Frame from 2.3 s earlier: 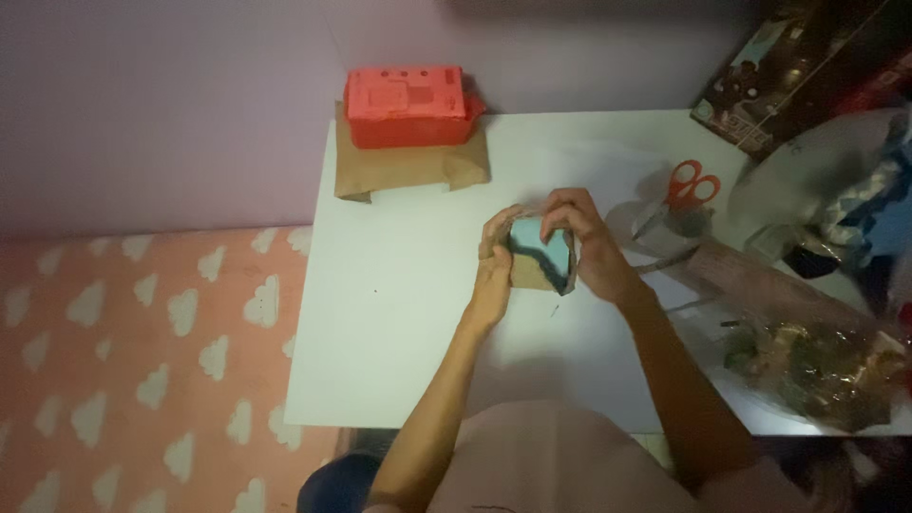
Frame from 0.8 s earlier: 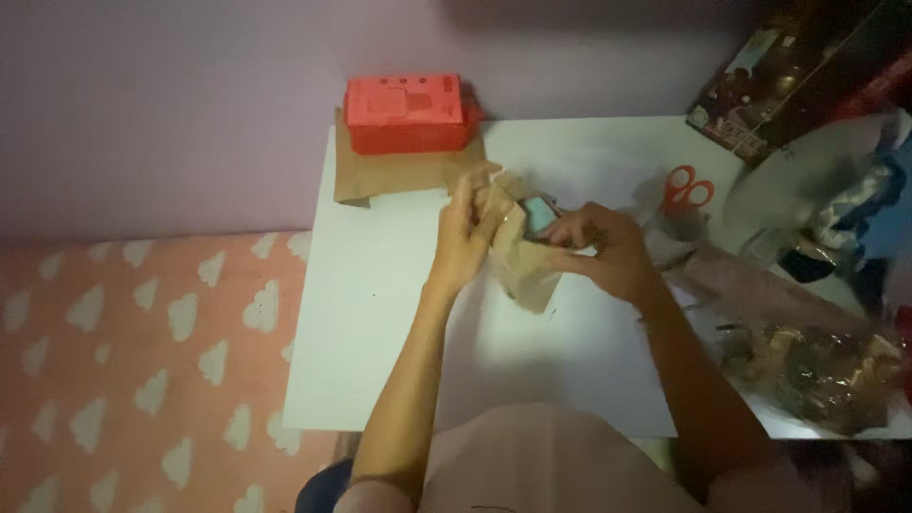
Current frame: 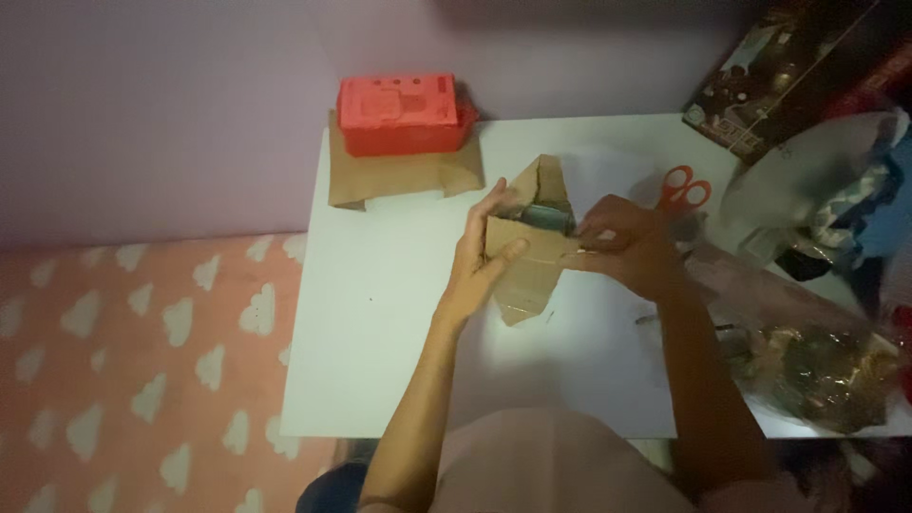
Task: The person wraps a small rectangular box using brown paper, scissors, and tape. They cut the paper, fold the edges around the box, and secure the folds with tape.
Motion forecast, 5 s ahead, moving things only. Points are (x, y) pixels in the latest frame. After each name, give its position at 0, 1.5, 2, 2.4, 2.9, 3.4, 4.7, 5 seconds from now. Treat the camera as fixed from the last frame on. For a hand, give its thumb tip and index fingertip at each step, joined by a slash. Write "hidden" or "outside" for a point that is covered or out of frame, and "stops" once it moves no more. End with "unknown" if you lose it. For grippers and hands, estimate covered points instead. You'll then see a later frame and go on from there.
small blue box in brown wrapping paper: (530, 245) (552, 249) (547, 257) (537, 212) (525, 211) (526, 212) (520, 220) (526, 210)
left hand: (525, 243)/(512, 196) (554, 233)/(486, 188) (533, 235)/(502, 185) (544, 223)/(511, 151) (514, 222)/(508, 178) (521, 223)/(510, 178) (517, 222)/(491, 159) (532, 226)/(507, 151)
right hand: (568, 261)/(580, 239) (565, 247)/(574, 236) (559, 272)/(591, 235) (541, 230)/(592, 181) (527, 235)/(529, 234) (529, 234)/(538, 239) (546, 202)/(537, 178) (537, 157)/(563, 193)

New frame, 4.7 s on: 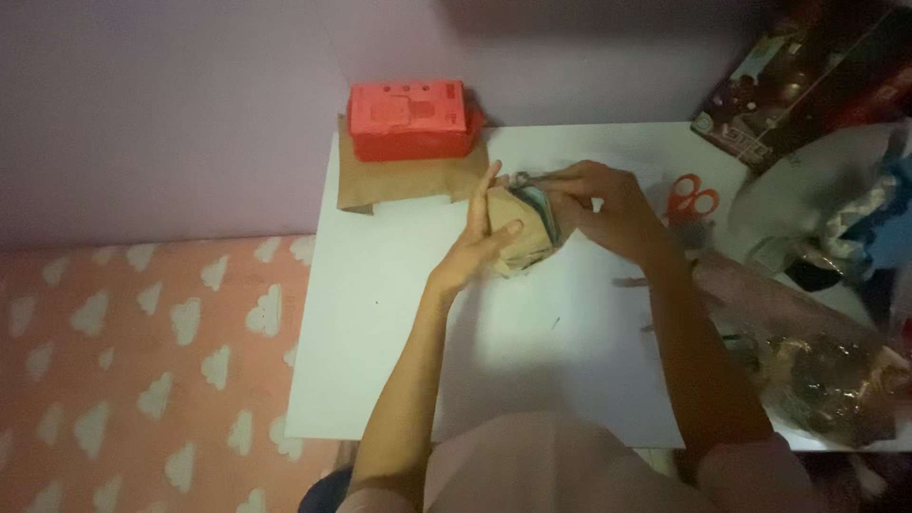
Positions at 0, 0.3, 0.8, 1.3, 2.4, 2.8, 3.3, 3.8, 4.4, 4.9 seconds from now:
small blue box in brown wrapping paper: (523, 224) (529, 214) (532, 209) (530, 209) (527, 210) (528, 207) (532, 205) (527, 217) stops
left hand: (520, 225)/(495, 163) (535, 229)/(510, 156) (526, 201)/(521, 163) (519, 169)/(514, 173) (527, 170)/(533, 156) (540, 199)/(521, 155) (535, 184)/(498, 149) (515, 190)/(489, 144) (536, 198)/(505, 149) (530, 200)/(527, 175)
right hand: (549, 206)/(540, 182) (540, 161)/(566, 197) (540, 199)/(554, 177) (542, 212)/(584, 163) (550, 220)/(544, 210) (552, 188)/(560, 176) (555, 192)/(564, 174) (543, 217)/(531, 195) (548, 235)/(539, 231) (537, 215)/(542, 200)

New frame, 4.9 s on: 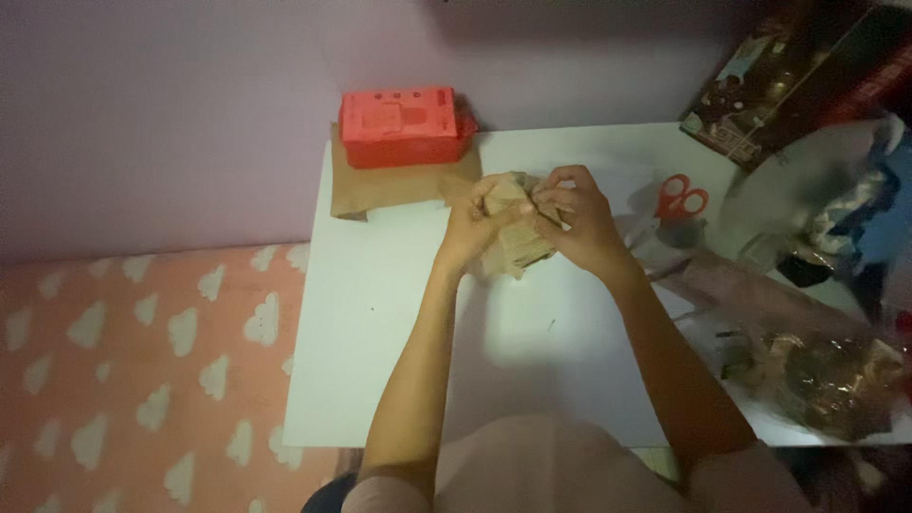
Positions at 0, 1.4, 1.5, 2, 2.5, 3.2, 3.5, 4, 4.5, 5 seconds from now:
small blue box in brown wrapping paper: (514, 225) (512, 230) (510, 229) (515, 229) (512, 231) (529, 232) (532, 217) (524, 225) (508, 226) (516, 225)
left hand: (523, 205)/(520, 181) (521, 225)/(517, 182) (516, 221)/(514, 184) (514, 213)/(513, 184) (500, 204)/(513, 175) (513, 199)/(523, 185) (518, 181)/(528, 180) (514, 195)/(521, 175) (487, 181)/(503, 180) (499, 183)/(512, 187)
right hand: (530, 220)/(535, 204) (512, 183)/(505, 171) (513, 191)/(501, 173) (511, 188)/(514, 172) (518, 197)/(509, 186) (535, 193)/(529, 179) (524, 234)/(555, 208) (528, 193)/(550, 178) (503, 192)/(515, 167) (503, 244)/(537, 203)

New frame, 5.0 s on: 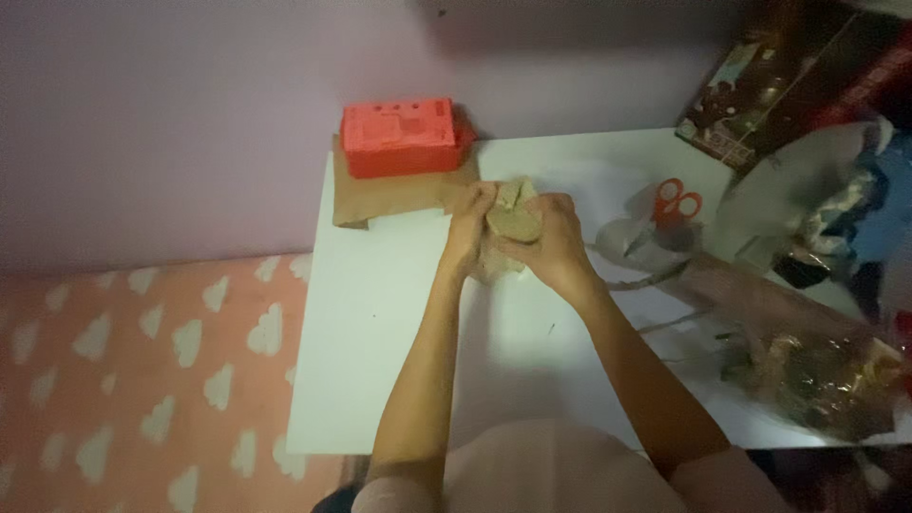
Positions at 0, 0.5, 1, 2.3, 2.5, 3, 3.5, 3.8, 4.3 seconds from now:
small blue box in brown wrapping paper: (510, 227) (492, 240) (482, 237) (466, 218) (467, 224) (473, 215) (468, 211) (464, 213) (473, 237)
left hand: (492, 186)/(505, 190) (489, 212)/(495, 214) (454, 225)/(478, 213) (454, 244)/(469, 199) (458, 223)/(466, 203) (466, 207)/(452, 187) (457, 209)/(429, 175) (472, 216)/(424, 182) (507, 259)/(440, 205)
right hand: (498, 245)/(530, 205) (501, 265)/(505, 212) (507, 257)/(506, 218) (487, 230)/(479, 220) (487, 215)/(481, 192) (500, 196)/(499, 174) (499, 200)/(499, 188) (499, 213)/(494, 196) (521, 249)/(508, 215)

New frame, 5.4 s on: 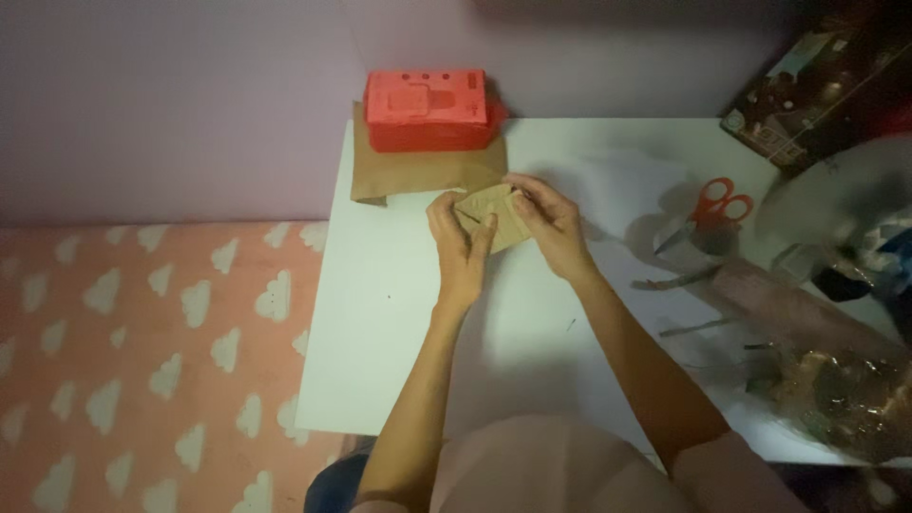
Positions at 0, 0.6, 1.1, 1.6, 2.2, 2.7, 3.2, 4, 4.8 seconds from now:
small blue box in brown wrapping paper: (496, 222) (513, 239) (531, 272) (537, 276) (545, 280) (546, 288) (541, 284) (568, 253) (567, 265)
left hand: (494, 220)/(464, 194) (506, 218)/(480, 204) (532, 243)/(526, 217) (535, 247)/(534, 232) (539, 245)/(531, 232) (543, 251)/(542, 250) (530, 242)/(530, 240) (536, 254)/(519, 229) (567, 245)/(554, 222)
right hand: (517, 199)/(508, 178) (521, 183)/(517, 170) (528, 222)/(532, 203) (551, 235)/(553, 226) (574, 242)/(571, 239) (579, 254)/(582, 244) (559, 243)/(566, 234) (540, 271)/(573, 210) (601, 223)/(604, 223)

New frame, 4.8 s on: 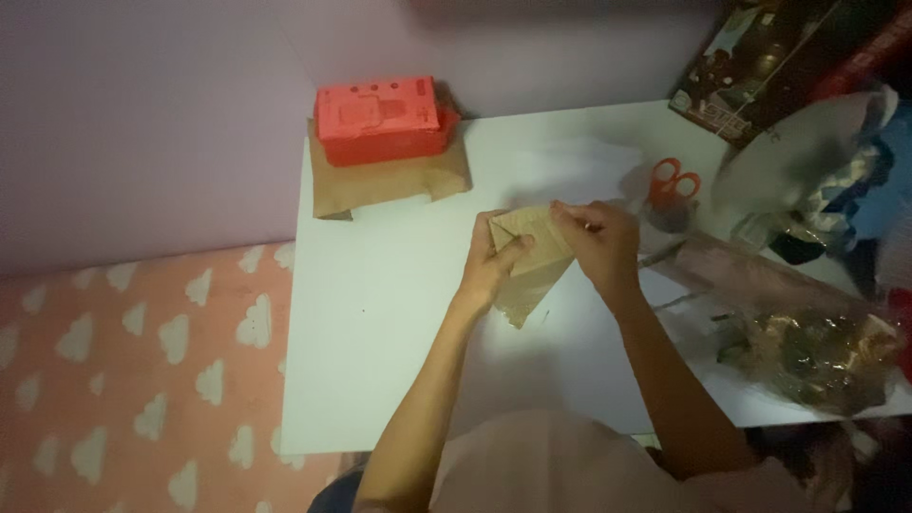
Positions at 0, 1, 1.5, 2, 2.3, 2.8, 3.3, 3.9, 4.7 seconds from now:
small blue box in brown wrapping paper: (530, 259) (508, 239) (503, 237) (506, 235) (511, 240) (513, 242) (512, 242) (516, 239) (511, 235)
strip of clear tape: hidden hidden outside (497, 129) (533, 230) (537, 231) (539, 232) (541, 226) (531, 245)
left hand: (527, 240)/(513, 218) (541, 260)/(535, 239) (537, 262)/(524, 253) (534, 268)/(525, 258) (542, 276)/(535, 253) (540, 276)/(527, 248) (539, 271)/(528, 222) (549, 260)/(521, 224) (540, 267)/(524, 220)
right hand: (558, 215)/(562, 214) (505, 87)/(515, 51) outside outside (550, 220)/(545, 207) (566, 233)/(564, 238) (573, 240)/(566, 242) (572, 263)/(567, 245) (547, 249)/(559, 230)

